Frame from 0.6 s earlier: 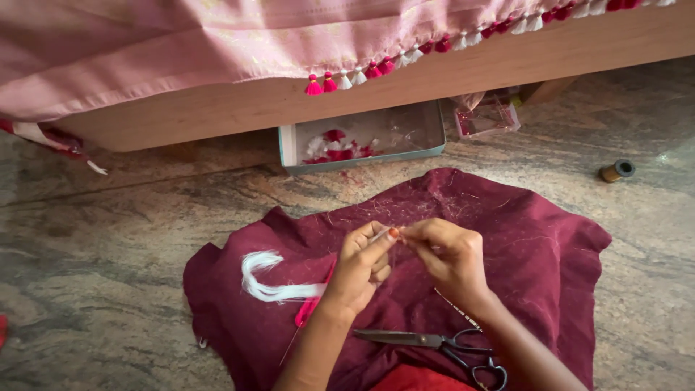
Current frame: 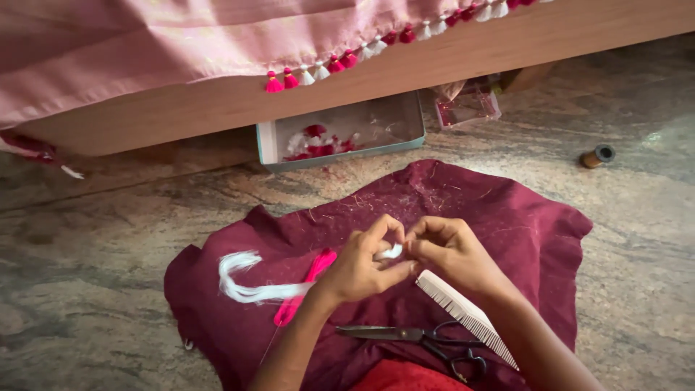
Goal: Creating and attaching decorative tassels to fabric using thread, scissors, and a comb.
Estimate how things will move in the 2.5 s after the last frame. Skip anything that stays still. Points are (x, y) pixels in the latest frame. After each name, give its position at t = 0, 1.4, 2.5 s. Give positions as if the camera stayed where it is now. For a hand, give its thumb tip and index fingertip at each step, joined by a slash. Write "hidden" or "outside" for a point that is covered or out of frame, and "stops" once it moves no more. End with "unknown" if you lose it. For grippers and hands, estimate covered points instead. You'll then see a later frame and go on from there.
white thread bundle: (278, 291) (322, 262) (314, 264)
left hand: (413, 265)/(398, 243) (440, 239)/(433, 241) (413, 238)/(419, 243)
right hand: (411, 244)/(408, 248) (455, 261)/(455, 252) (431, 258)/(431, 246)

